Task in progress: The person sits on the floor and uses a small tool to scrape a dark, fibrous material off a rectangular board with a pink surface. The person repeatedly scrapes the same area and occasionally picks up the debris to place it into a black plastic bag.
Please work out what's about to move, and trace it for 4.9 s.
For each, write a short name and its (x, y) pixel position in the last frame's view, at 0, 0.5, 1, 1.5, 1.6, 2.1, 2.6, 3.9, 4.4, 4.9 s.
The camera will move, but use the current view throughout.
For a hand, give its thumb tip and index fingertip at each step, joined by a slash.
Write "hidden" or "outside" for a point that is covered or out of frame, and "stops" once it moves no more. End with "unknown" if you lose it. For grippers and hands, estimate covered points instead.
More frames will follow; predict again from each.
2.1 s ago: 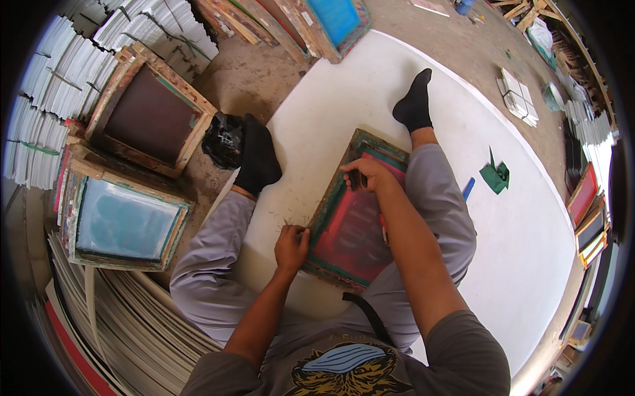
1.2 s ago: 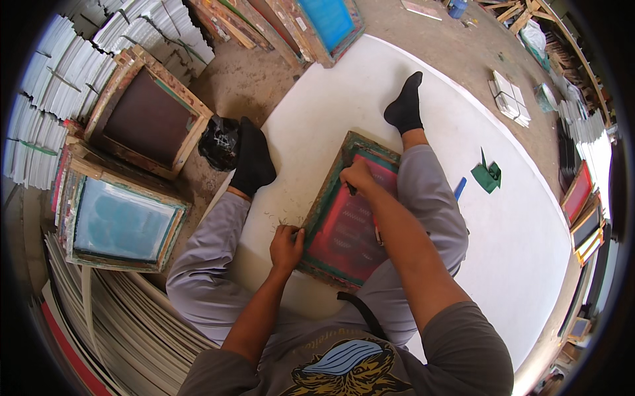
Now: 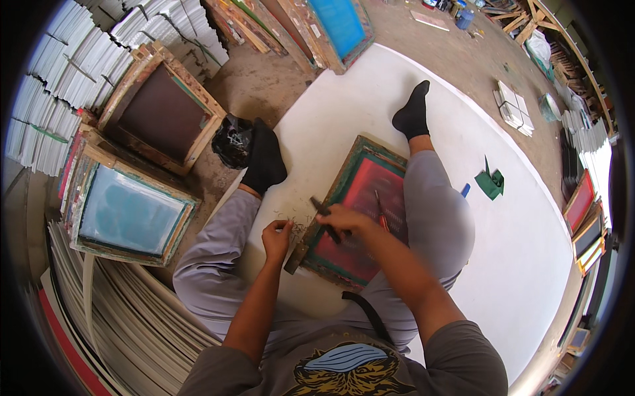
black-handled pliers: (325, 218) (362, 181) (370, 176) (369, 179) (368, 177) (330, 200) (308, 234) (363, 179) (367, 179) (359, 174)
left hand: (291, 221)/(288, 223) (308, 230)/(304, 230) (310, 230)/(305, 230) (311, 230)/(307, 230) (312, 230)/(308, 230) (301, 220)/(304, 224) (288, 219)/(295, 222) unknown
right hand: (318, 216)/(324, 222) (355, 166)/(356, 176) (358, 165)/(362, 174) (362, 179)/(361, 180) (362, 178)/(361, 180) (335, 211)/(335, 206) (309, 242)/(320, 242) (350, 170)/(352, 172) (357, 177)/(362, 166) (358, 182)/(360, 174)

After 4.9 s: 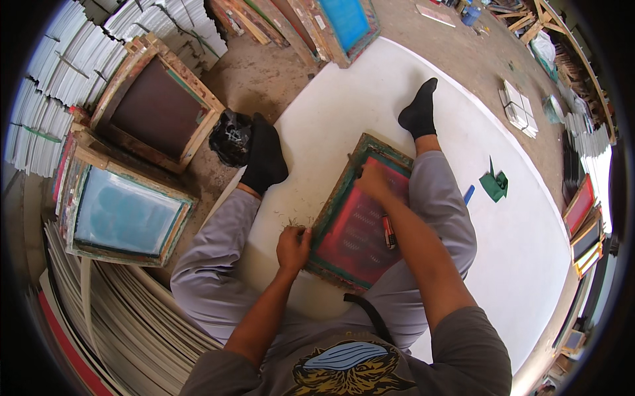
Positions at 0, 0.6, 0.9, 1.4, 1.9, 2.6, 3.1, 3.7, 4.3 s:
black-handled pliers: (360, 172) (304, 234) (336, 202) (360, 175) (361, 174) (364, 169) (304, 234) (350, 183) (356, 170)
left hand: (309, 230)/(304, 231) (286, 219)/(292, 220) (295, 228)/(284, 221) (312, 234)/(303, 227) (313, 234)/(304, 228) (313, 233)/(305, 227) (286, 218)/(295, 223) (307, 233)/(300, 230) (309, 235)/(302, 232)
right hand: (359, 180)/(361, 172) (302, 243)/(317, 243) (331, 192)/(329, 205) (358, 154)/(347, 168) (358, 155)/(351, 167) (360, 175)/(361, 172) (307, 245)/(316, 246) (348, 164)/(337, 177) (357, 150)/(345, 160)

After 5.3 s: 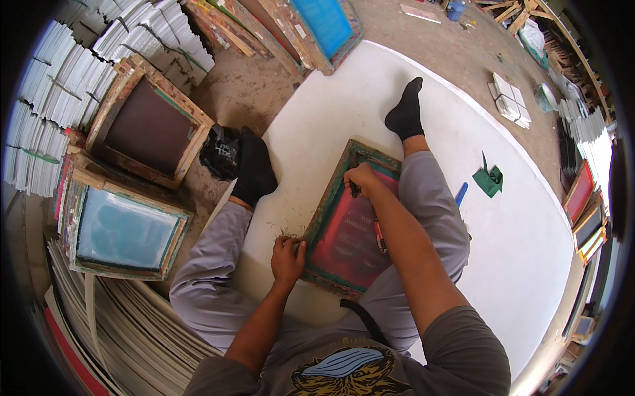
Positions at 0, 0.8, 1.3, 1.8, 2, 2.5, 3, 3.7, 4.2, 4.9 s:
black-handled pliers: (354, 181) (300, 239) (338, 193) (346, 174) (349, 173) (356, 179) (361, 178) (302, 236) (311, 233) (353, 179)
left hand: (304, 243)/(298, 241) (284, 227)/(292, 230) (298, 240)/(287, 237) (301, 242)/(291, 239) (301, 243)/(292, 239) (301, 242)/(292, 239) (301, 243)/(293, 239) (281, 227)/(292, 230) (281, 237)/(273, 230) (304, 243)/(298, 237)
right hand: (345, 177)/(346, 178) (300, 250)/(310, 251) (333, 176)/(326, 192) (344, 156)/(334, 169) (344, 156)/(337, 168) (345, 173)/(346, 174) (353, 176)/(352, 173) (309, 245)/(314, 241) (301, 228)/(310, 236) (346, 163)/(347, 176)

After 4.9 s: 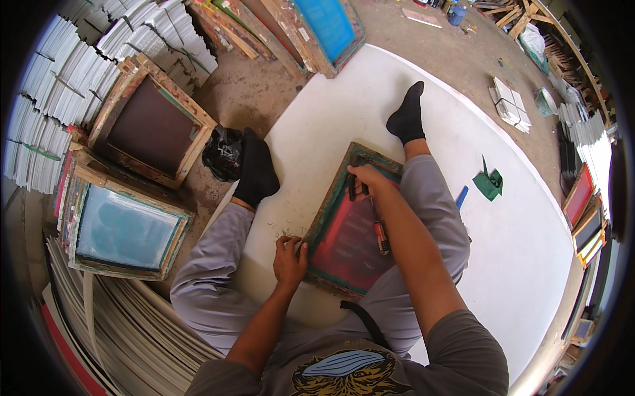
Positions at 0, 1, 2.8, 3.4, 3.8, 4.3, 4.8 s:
black-handled pliers: (354, 182) (360, 183) (351, 179) (354, 176) (359, 182) (357, 170) (301, 237)
left hand: (305, 245)/(299, 239) (306, 245)/(301, 240) (305, 246)/(298, 243) (306, 247)/(298, 243) (306, 246)/(299, 243) (306, 246)/(299, 243) (281, 228)/(292, 229)
right hand: (347, 166)/(348, 179) (352, 178)/(353, 181) (345, 162)/(340, 176) (349, 159)/(343, 171) (348, 175)/(350, 177) (352, 177)/(357, 167) (303, 250)/(311, 248)

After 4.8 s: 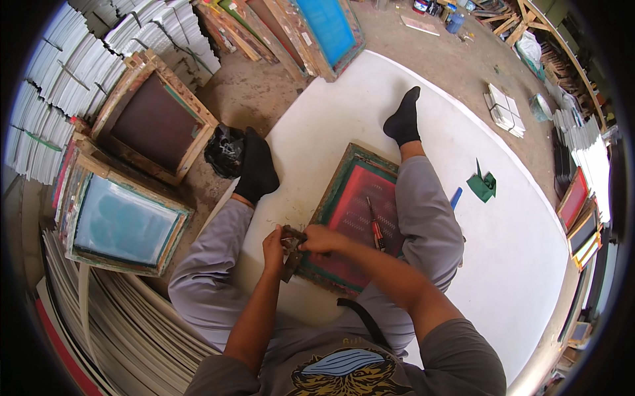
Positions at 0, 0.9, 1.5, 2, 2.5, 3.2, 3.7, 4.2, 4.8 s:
black-handled pliers: (299, 236) (343, 179) (350, 175) (355, 180) (355, 180) (299, 233) (319, 224) (356, 220) (351, 228)
left hand: (279, 226)/(289, 228) (299, 245)/(291, 237) (299, 246)/(292, 239) (299, 245)/(292, 238) (300, 246)/(293, 240) (284, 219)/(291, 223) (283, 240)/(278, 240) (306, 247)/(299, 241) (309, 239)/(297, 240)
right hand: (301, 248)/(308, 246) (345, 162)/(333, 172) (346, 159)/(339, 168) (345, 175)/(347, 177) (347, 178)/(349, 177) (305, 245)/(311, 244) (310, 225)/(319, 230) (349, 217)/(359, 224) (345, 229)/(352, 228)

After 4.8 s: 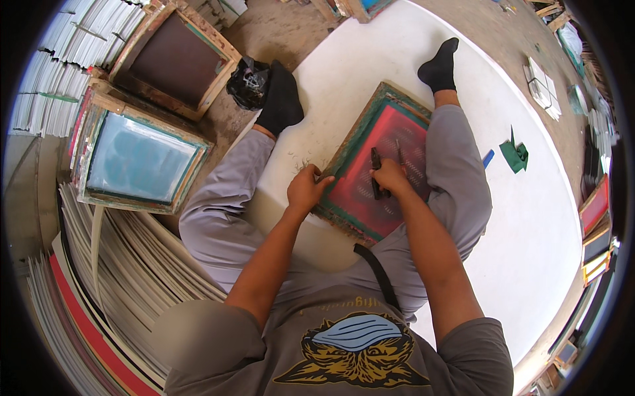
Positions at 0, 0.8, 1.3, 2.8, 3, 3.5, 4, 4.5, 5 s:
black-handled pliers: (377, 171) (375, 170) (375, 170) (389, 187) stops
left hand: (332, 177)/(319, 178) (343, 166)/(334, 160) (343, 161)/(337, 150) (347, 199)/(341, 187) (319, 189)/(306, 171) (319, 178)/(297, 156) (315, 174)/(300, 154) (308, 162)/(296, 137) (284, 151)/(273, 127)
right hand: (371, 172)/(378, 172) (370, 171)/(379, 164) (370, 170)/(381, 162) (387, 183)/(400, 175) (381, 172)/(396, 163) (316, 178)/(326, 155) (323, 164)/(329, 144) (330, 159)/(335, 138) (332, 147)/(326, 130)

